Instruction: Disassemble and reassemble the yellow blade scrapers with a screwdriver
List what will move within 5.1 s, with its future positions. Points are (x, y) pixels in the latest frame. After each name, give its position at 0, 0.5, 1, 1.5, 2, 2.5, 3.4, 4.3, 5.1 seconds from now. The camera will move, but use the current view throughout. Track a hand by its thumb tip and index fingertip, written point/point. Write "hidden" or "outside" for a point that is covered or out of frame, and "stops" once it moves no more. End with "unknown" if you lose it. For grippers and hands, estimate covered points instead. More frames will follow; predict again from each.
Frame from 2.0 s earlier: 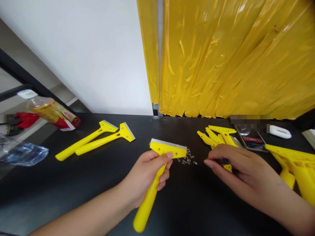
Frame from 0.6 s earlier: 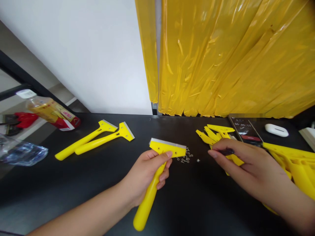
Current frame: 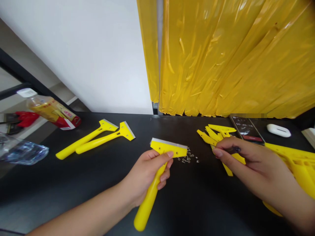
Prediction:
yellow blade scraper: (159, 172) (164, 183) (165, 184) (164, 183) (164, 186) (156, 171) (151, 161) (153, 161) (153, 162)
screwdriver with dark red handle: (224, 151) (231, 162) (224, 166) (224, 170) (227, 179) (216, 175) (201, 168) (202, 161) (201, 161)
small silver screw: (197, 159) (189, 163) (186, 165) (185, 164) (186, 167) (177, 155) (168, 146) (170, 146) (170, 147)
left hand: (176, 152)/(169, 166) (180, 161)/(174, 175) (182, 162)/(175, 178) (180, 161)/(174, 177) (182, 164)/(176, 181) (175, 155)/(169, 175) (163, 150)/(158, 170) (167, 151)/(162, 173) (168, 151)/(161, 173)
right hand: (215, 152)/(215, 151) (229, 162)/(226, 159) (220, 166)/(217, 164) (223, 171)/(218, 172) (224, 185)/(218, 180) (215, 180)/(214, 176) (202, 175)/(202, 164) (206, 169)/(205, 160) (204, 169)/(203, 167)

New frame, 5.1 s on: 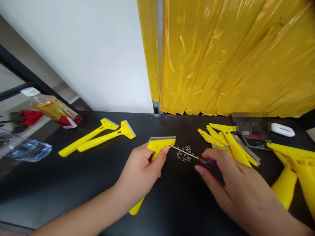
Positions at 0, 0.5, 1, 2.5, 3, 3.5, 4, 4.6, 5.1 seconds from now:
yellow blade scraper: (153, 161) (153, 161) (154, 158) (171, 190) (171, 194) (170, 191) (176, 207) (176, 205) (172, 194)
screwdriver with dark red handle: (201, 160) (199, 162) (209, 170) (213, 168) (211, 170) (210, 169) (209, 169) (213, 173) (216, 169)
small silver screw: (170, 146) (170, 145) (171, 139) (198, 187) (198, 199) (194, 192) (209, 217) (208, 215) (202, 196)
left hand: (168, 150)/(161, 171) (168, 150)/(161, 168) (163, 136)/(165, 141) (190, 174)/(189, 192) (191, 183)/(190, 198) (190, 181)/(184, 201) (193, 193)/(196, 211) (194, 192)/(196, 210) (189, 179)/(193, 192)
right hand: (204, 168)/(203, 165) (199, 164)/(209, 184) (200, 157)/(213, 170) (193, 163)/(185, 171) (190, 173)/(182, 175) (189, 170)/(180, 169) (189, 177)/(185, 180) (189, 175)/(186, 181) (192, 161)/(186, 169)

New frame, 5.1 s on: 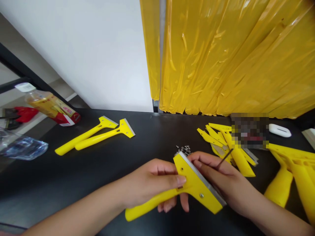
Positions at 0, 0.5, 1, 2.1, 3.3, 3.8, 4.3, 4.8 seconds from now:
yellow blade scraper: (172, 193) (156, 160) (156, 163) (171, 190) (175, 198) (169, 186) (170, 186) (175, 192)
screwdriver with dark red handle: (216, 168) (192, 201) hidden (214, 166) (210, 166) (216, 166) (211, 163) (209, 162)
small silver screw: (201, 195) (176, 141) (181, 149) (198, 192) (206, 209) (196, 188) (195, 186) (200, 195)
left hand: (190, 178)/(193, 191) (161, 136)/(164, 142) (163, 139)/(166, 151) (192, 178)/(187, 188) (193, 185)/(192, 198) (189, 173)/(185, 185) (188, 174)/(184, 184) (192, 181)/(188, 192)
right hand: (192, 161)/(186, 168) (181, 192)/(172, 187) (183, 173)/(186, 179) (192, 168)/(183, 169) (189, 168)/(183, 175) (195, 165)/(184, 168) (192, 164)/(191, 174) (188, 168)/(189, 174)

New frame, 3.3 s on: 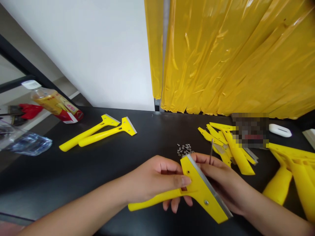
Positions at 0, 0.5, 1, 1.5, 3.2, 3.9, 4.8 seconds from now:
yellow blade scraper: (176, 193) (171, 181) (171, 181) (176, 187) (176, 190) stops
screwdriver with dark red handle: (210, 163) (217, 163) (212, 160) (210, 159) hidden (207, 166) (208, 166)
small silver screw: (206, 203) (197, 183) (196, 182) (201, 190) (203, 197) (202, 199) (203, 201)
left hand: (194, 180)/(192, 193) (190, 169)/(186, 181) (189, 170)/(185, 180) (193, 176)/(189, 188) (197, 179)/(192, 190) (195, 181)/(192, 191) (195, 182)/(193, 192)
right hand: (190, 164)/(184, 171) (196, 161)/(185, 164) (193, 161)/(192, 170) (189, 165)/(190, 171) unknown

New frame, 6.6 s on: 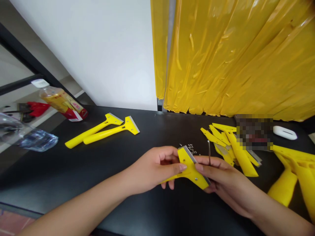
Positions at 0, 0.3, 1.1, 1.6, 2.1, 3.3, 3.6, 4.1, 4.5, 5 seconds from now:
yellow blade scraper: (172, 177) (172, 174) (161, 156) (161, 156) (161, 156) (161, 156) (161, 156) (161, 159) (169, 176) (170, 178)
screwdriver with dark red handle: (210, 164) (209, 159) (224, 147) (208, 155) (210, 156) (211, 159) (216, 154) (224, 152) (225, 158) (222, 161)
small silver screw: (196, 179) (197, 171) (183, 143) (183, 144) (183, 144) (184, 144) (183, 144) (184, 147) (196, 173) (199, 177)
small silver screw: hidden hidden hidden (186, 156) (188, 156) (189, 158) (191, 159) (193, 154) (187, 155) (185, 158)
left hand: (190, 166)/(187, 167) (188, 158)/(183, 160) (172, 137)/(169, 142) (173, 138)/(172, 141) (172, 138)/(172, 140) (173, 139)/(172, 141) (170, 136)/(169, 141) (173, 140)/(172, 143) (185, 158)/(184, 162) (186, 159)/(186, 164)
right hand: (194, 164)/(184, 162) (196, 157)/(189, 158) (218, 147)/(216, 145) (204, 157)/(200, 154) (208, 159)/(205, 157) (210, 161)/(205, 160) (214, 156)/(211, 153) (223, 154)/(220, 151) (226, 160)/(223, 157) (222, 164)/(218, 160)

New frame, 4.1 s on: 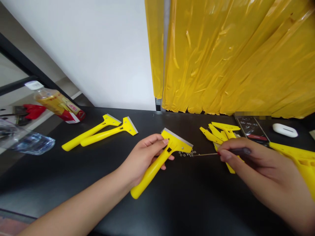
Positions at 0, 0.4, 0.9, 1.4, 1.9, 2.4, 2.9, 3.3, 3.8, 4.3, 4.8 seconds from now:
yellow blade scraper: (159, 161) (168, 178) (169, 180) (167, 178) (164, 169) (161, 161) stops
screwdriver with dark red handle: (223, 153) (224, 159) (222, 163) (221, 176) (213, 167) (207, 164) (202, 164) (203, 160) (202, 161) (203, 160) (202, 163)
small silver screw: (183, 148) (196, 175) (198, 179) (192, 167) hidden hidden hidden hidden hidden hidden hidden
small silver screw: (192, 155) (185, 156) (183, 159) (182, 156) (176, 148) (173, 145) stops
left hand: (171, 141)/(170, 144) (184, 159)/(183, 163) (185, 160)/(185, 165) (184, 157)/(181, 163) (178, 151)/(177, 155) (173, 150)/(172, 155) (171, 148)/(171, 153) (171, 148)/(171, 153) (171, 147)/(170, 152) (172, 148)/(172, 152) (173, 148)/(173, 152)
right hand: (223, 155)/(220, 152) (226, 162)/(222, 158) (221, 165)/(218, 162) (220, 183)/(217, 177) (213, 173)/(212, 169) (208, 170)/(210, 170) (204, 169)/(202, 165) (205, 167)/(204, 161) (204, 167)/(202, 164) (206, 165)/(204, 159) (201, 167)/(201, 162)

